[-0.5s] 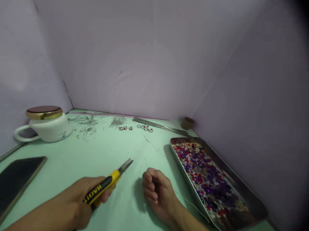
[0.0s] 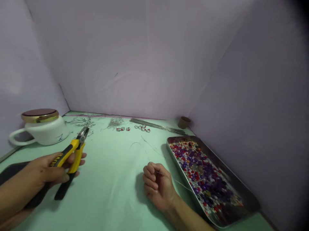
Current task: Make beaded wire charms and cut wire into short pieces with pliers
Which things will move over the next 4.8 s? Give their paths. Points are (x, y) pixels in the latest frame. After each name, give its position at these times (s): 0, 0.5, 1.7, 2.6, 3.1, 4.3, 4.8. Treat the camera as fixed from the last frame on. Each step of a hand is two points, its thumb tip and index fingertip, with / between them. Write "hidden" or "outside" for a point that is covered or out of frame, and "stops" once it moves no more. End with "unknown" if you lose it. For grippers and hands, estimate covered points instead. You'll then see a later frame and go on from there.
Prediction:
yellow and black pliers: (68, 160) hidden (117, 196) (83, 168) (113, 194) hidden (117, 196)
long thin silver wire: (154, 167) (148, 171) (147, 178) (146, 164) (144, 164) (142, 169) (142, 169)
right hand: (152, 165)/(155, 173) (147, 170)/(149, 178) (144, 175)/(147, 185) (147, 163)/(145, 160) (148, 163)/(143, 162) (142, 166)/(139, 183) (143, 167)/(140, 180)

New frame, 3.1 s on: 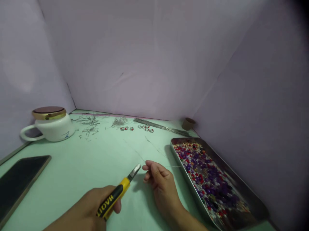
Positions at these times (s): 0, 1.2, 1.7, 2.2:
long thin silver wire: (148, 164) (146, 169) stops
right hand: (152, 163)/(147, 162) (147, 166)/(143, 182) (147, 167)/(144, 180) (144, 168)/(142, 181)

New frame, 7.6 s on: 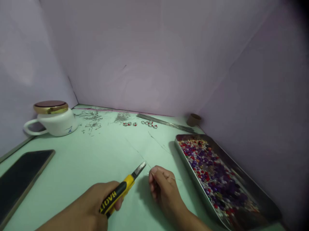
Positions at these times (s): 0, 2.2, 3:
yellow and black pliers: (121, 189) (114, 182) (115, 175)
left hand: (94, 230)/(114, 209) (101, 207)/(107, 197) (107, 200)/(111, 189)

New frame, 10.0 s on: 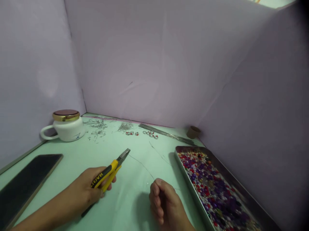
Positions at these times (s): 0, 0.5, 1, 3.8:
yellow and black pliers: (107, 175) (114, 180) (113, 180) (103, 180)
long thin silver wire: (155, 181) (157, 179) (156, 180) (147, 194)
left hand: (103, 193)/(114, 183) (112, 199)/(119, 186) (115, 192)/(118, 188) (92, 202)/(103, 190)
right hand: (156, 178)/(156, 194) (158, 178)/(159, 192) (157, 177)/(157, 193) (149, 195)/(156, 213)

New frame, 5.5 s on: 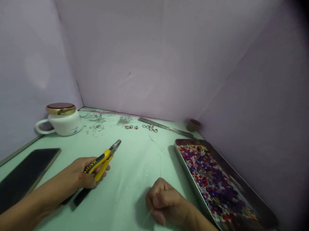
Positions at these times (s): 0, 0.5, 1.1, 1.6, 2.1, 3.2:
yellow and black pliers: hidden hidden (120, 186) (123, 188) (125, 193) (124, 190)
long thin silver wire: (159, 182) (155, 192) (149, 178) (147, 177) (151, 179) (152, 180)
right hand: (155, 203)/(159, 219) (159, 210)/(167, 212) (154, 178)/(159, 195) (148, 173)/(144, 178) (149, 175)/(150, 181) (148, 173)/(146, 180)

